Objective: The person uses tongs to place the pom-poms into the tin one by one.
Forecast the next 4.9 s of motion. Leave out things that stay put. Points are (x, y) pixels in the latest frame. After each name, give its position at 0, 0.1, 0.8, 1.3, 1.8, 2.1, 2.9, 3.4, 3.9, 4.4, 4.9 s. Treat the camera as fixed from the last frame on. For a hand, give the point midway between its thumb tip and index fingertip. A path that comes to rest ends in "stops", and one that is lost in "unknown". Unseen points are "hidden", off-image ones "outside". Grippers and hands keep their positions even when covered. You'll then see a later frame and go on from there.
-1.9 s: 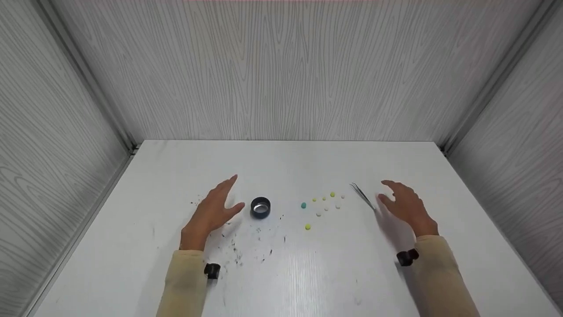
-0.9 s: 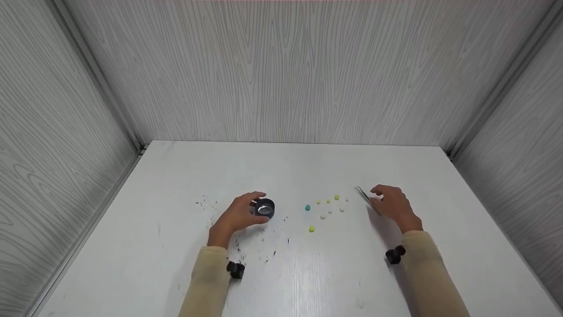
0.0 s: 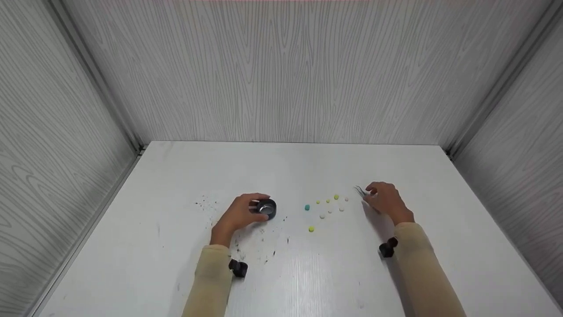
metal tweezers: (367, 198) (367, 198) (366, 196) (369, 191) (365, 191) (361, 192) (351, 194) stops
right hand: (361, 189) (361, 189) (362, 193) (365, 189) (361, 187) (355, 189) (346, 191) stops

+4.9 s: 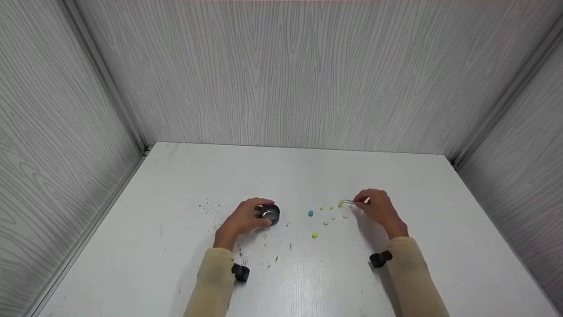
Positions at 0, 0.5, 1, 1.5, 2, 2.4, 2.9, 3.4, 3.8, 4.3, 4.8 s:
metal tweezers: (355, 203) (354, 202) (350, 203) (341, 203) (328, 204) (318, 205) (308, 206) (298, 206) (291, 206) (285, 209) (282, 210)
yellow pom-pom: (340, 204) (338, 202) (334, 202) (326, 204) (312, 205) (302, 207) (292, 209) (283, 210) (276, 209) (271, 211) (268, 213)
right hand: (352, 199) (349, 198) (344, 199) (336, 200) (322, 200) (313, 201) (303, 203) (293, 203) (287, 203) (280, 204) (278, 205)

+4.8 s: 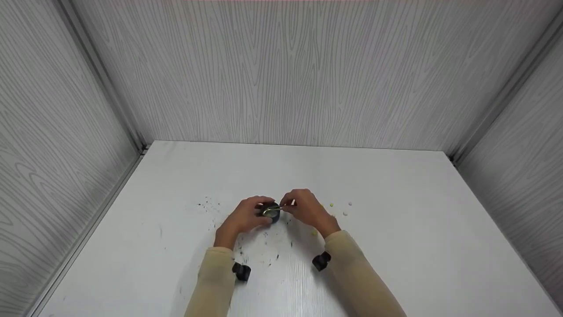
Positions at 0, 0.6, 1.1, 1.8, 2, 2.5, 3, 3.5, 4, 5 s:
metal tweezers: (282, 208) (297, 204) (313, 208) (323, 209) (322, 208) (324, 209) (328, 211) (328, 222) (329, 226) (332, 224)
right hand: (278, 203) (291, 201) (306, 205) (314, 207) (314, 207) (317, 207) (320, 211) (322, 220) stops

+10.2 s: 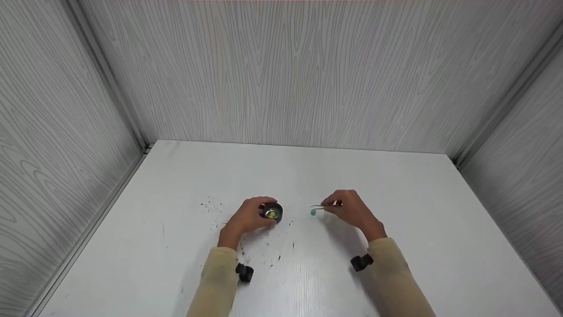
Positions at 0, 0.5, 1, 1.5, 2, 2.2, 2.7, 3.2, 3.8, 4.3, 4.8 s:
metal tweezers: (326, 206) (338, 211) (341, 213) (344, 215) (345, 216) (345, 216) (345, 216) (344, 218) (344, 217) (342, 215) (335, 213)
right hand: (319, 203) (331, 208) (334, 210) (338, 213) (339, 213) (339, 213) (339, 214) (338, 215) (338, 214) (336, 211) (329, 210)

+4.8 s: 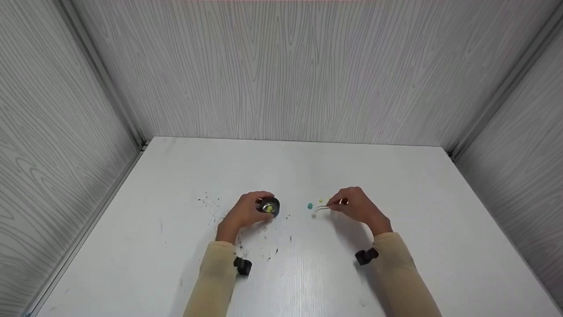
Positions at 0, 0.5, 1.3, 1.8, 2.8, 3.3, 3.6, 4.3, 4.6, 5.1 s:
metal tweezers: (332, 206) (323, 205) (301, 200) (290, 200) (282, 200) (285, 200) (294, 197) (317, 196) (326, 195) (332, 194)
white pom-pom: (315, 210) (306, 209) (285, 204) (275, 205) (267, 207) stops
right hand: (325, 203) (316, 202) (294, 197) (284, 197) (276, 197) (280, 196) (290, 194) (310, 193) (318, 193) (326, 191)

